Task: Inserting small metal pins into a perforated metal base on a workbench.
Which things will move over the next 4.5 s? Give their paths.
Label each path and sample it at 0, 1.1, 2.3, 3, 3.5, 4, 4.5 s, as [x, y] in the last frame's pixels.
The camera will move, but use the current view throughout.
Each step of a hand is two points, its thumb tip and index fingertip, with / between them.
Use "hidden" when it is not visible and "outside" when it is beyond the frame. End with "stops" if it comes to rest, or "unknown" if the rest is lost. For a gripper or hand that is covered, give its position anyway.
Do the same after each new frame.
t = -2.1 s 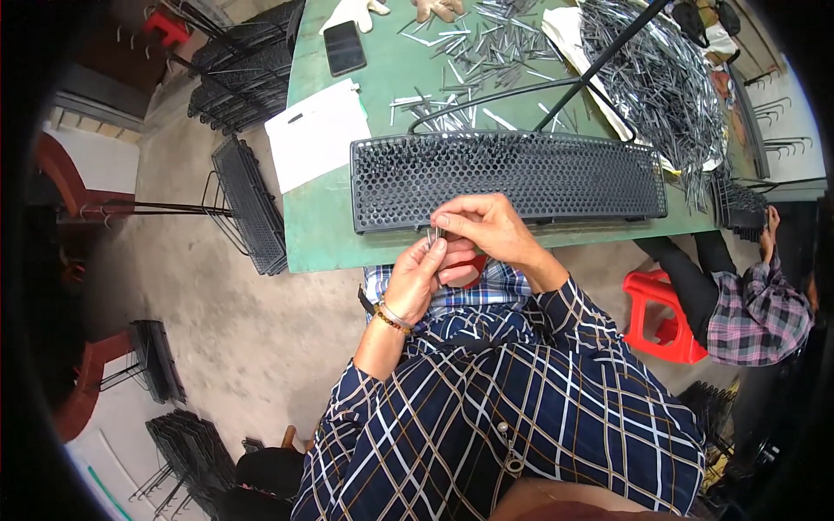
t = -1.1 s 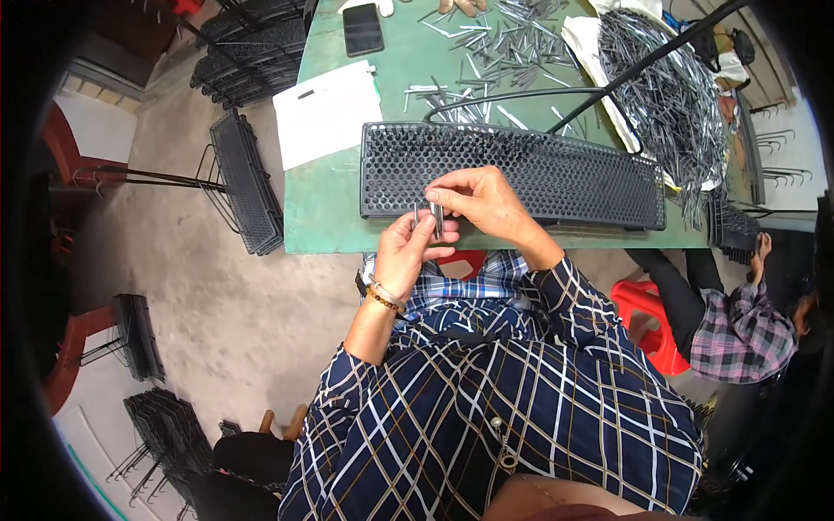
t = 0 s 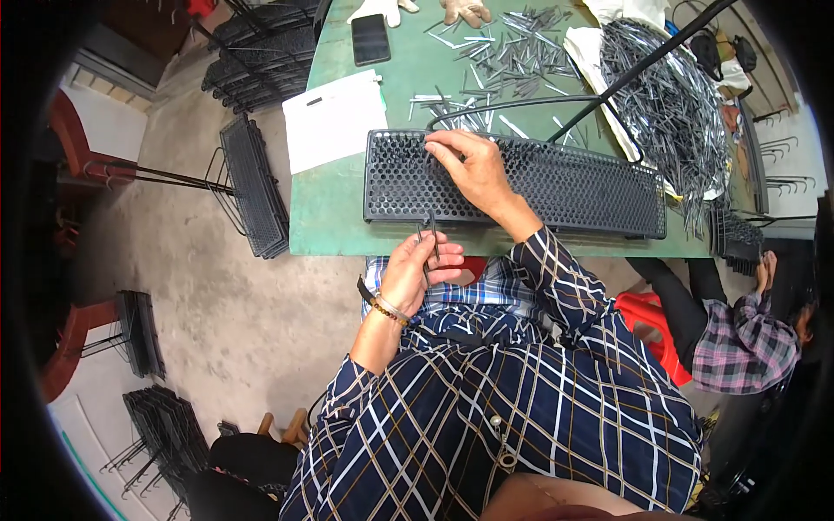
small bunch of metal pins: [427, 247] [433, 248] [445, 252] [450, 244] [459, 255] [453, 258] [450, 260]
left hand: [430, 235]/[444, 238] [436, 237]/[449, 241] [453, 258]/[462, 234] [449, 236]/[464, 224] [462, 250]/[471, 230] [454, 249]/[464, 227] [451, 259]/[459, 226]
right hand: [433, 149]/[432, 139] [429, 163]/[429, 150] [439, 165]/[438, 152] [451, 213]/[446, 214] [462, 155]/[460, 146] [456, 155]/[457, 132] [449, 168]/[449, 155]

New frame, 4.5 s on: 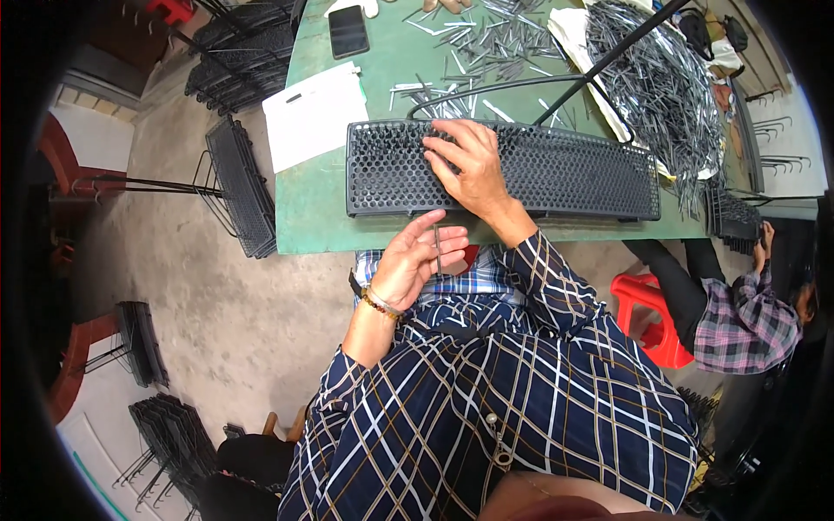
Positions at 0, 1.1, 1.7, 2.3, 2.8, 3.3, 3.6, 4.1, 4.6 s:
large bundle of metal pins: [498, 36] [498, 36] [498, 36] [498, 36] [498, 36] [498, 36] [498, 36] [477, 44] [483, 39]
left hand: [438, 249]/[445, 214] [344, 189]/[335, 169] [342, 169]/[341, 158] [341, 169]/[339, 159] [327, 174]/[325, 163] [374, 62]/[360, 55] [433, 47]/[408, 40] [457, 50]/[442, 37] [487, 47]/[447, 38]
right hand: [433, 155]/[431, 142] [458, 134]/[460, 119] [444, 144]/[446, 130] [470, 163]/[472, 153] [617, 182]/[616, 177] [610, 90]/[603, 87] [561, 63]/[564, 64] [501, 51]/[507, 44] [542, 13]/outside

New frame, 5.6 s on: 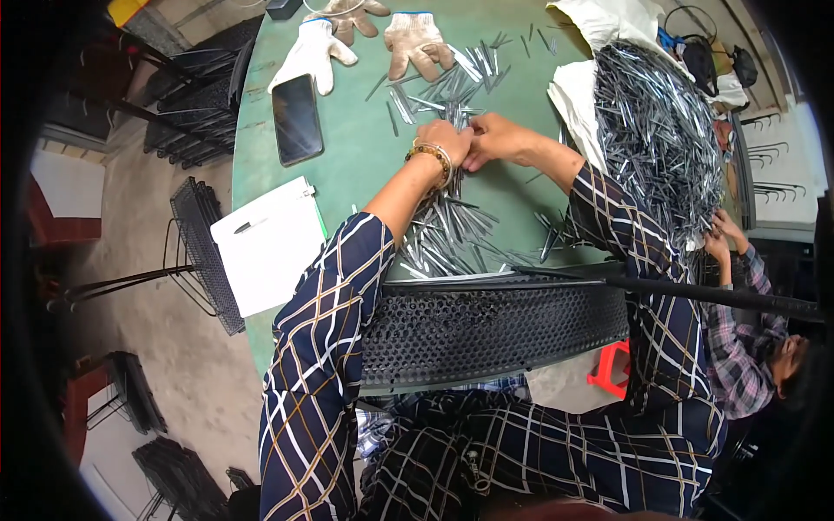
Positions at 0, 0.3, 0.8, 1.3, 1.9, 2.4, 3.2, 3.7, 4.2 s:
large bundle of metal pins: [456, 143] [452, 144] [446, 145] [426, 98] [434, 120] [411, 105] [438, 335] [442, 415] [411, 417]
left hand: [472, 131]/[446, 141] [481, 135]/[445, 139] [467, 127]/[464, 139] [455, 116]/[439, 108] [457, 131]/[442, 124] [419, 76]/[422, 81] [438, 279]/[441, 272] [456, 402]/[454, 387] [426, 413]/[427, 394]
right hand: [464, 143]/[462, 145] [465, 149]/[458, 143] [455, 145]/[458, 143] [509, 111]/[505, 109] [548, 134]/[539, 132] [665, 187]/[657, 176] [475, 378]/[479, 367] [524, 371]/[530, 346] [447, 357]/[445, 334]

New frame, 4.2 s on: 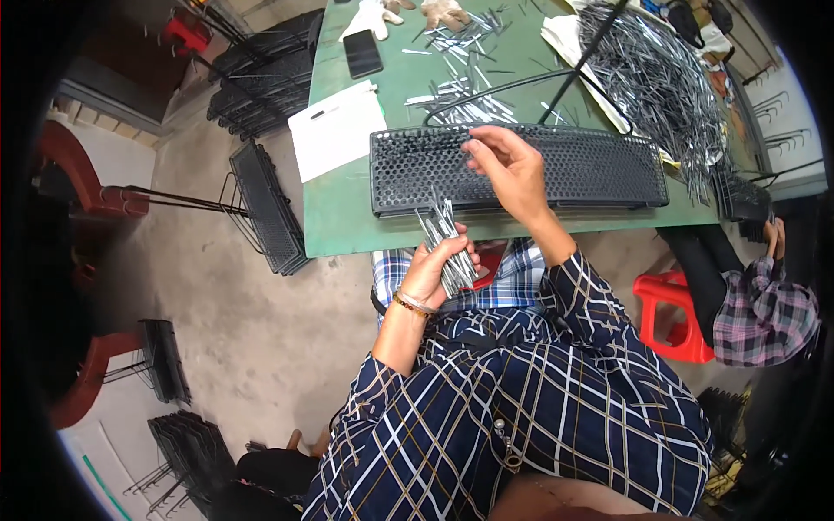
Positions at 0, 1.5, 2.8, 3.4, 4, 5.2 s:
large bundle of metal pins: [447, 247] hidden [414, 251] [404, 251] [399, 253] [384, 266]
single metal pin: hidden hidden [406, 168] [401, 190] hidden hidden
right hand: [476, 146]/[473, 133] [379, 166]/[374, 162] [413, 141]/[409, 144] [406, 180]/[401, 176] [424, 260]/[416, 248] [408, 242]/[401, 225]

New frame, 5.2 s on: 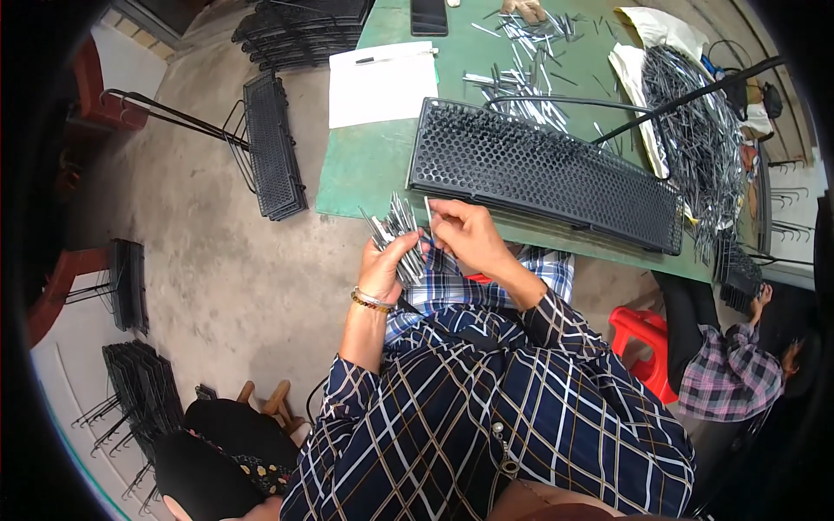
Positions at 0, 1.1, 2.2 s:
large bundle of metal pins: [401, 242] [423, 241] [441, 240]
single metal pin: [429, 215] [440, 121] [441, 121]
left hand: [414, 234]/[417, 228] [439, 234]/[438, 227] [456, 237]/[455, 224]
right hand: [433, 223]/[427, 202] [444, 127]/[446, 119] [443, 131]/[443, 114]

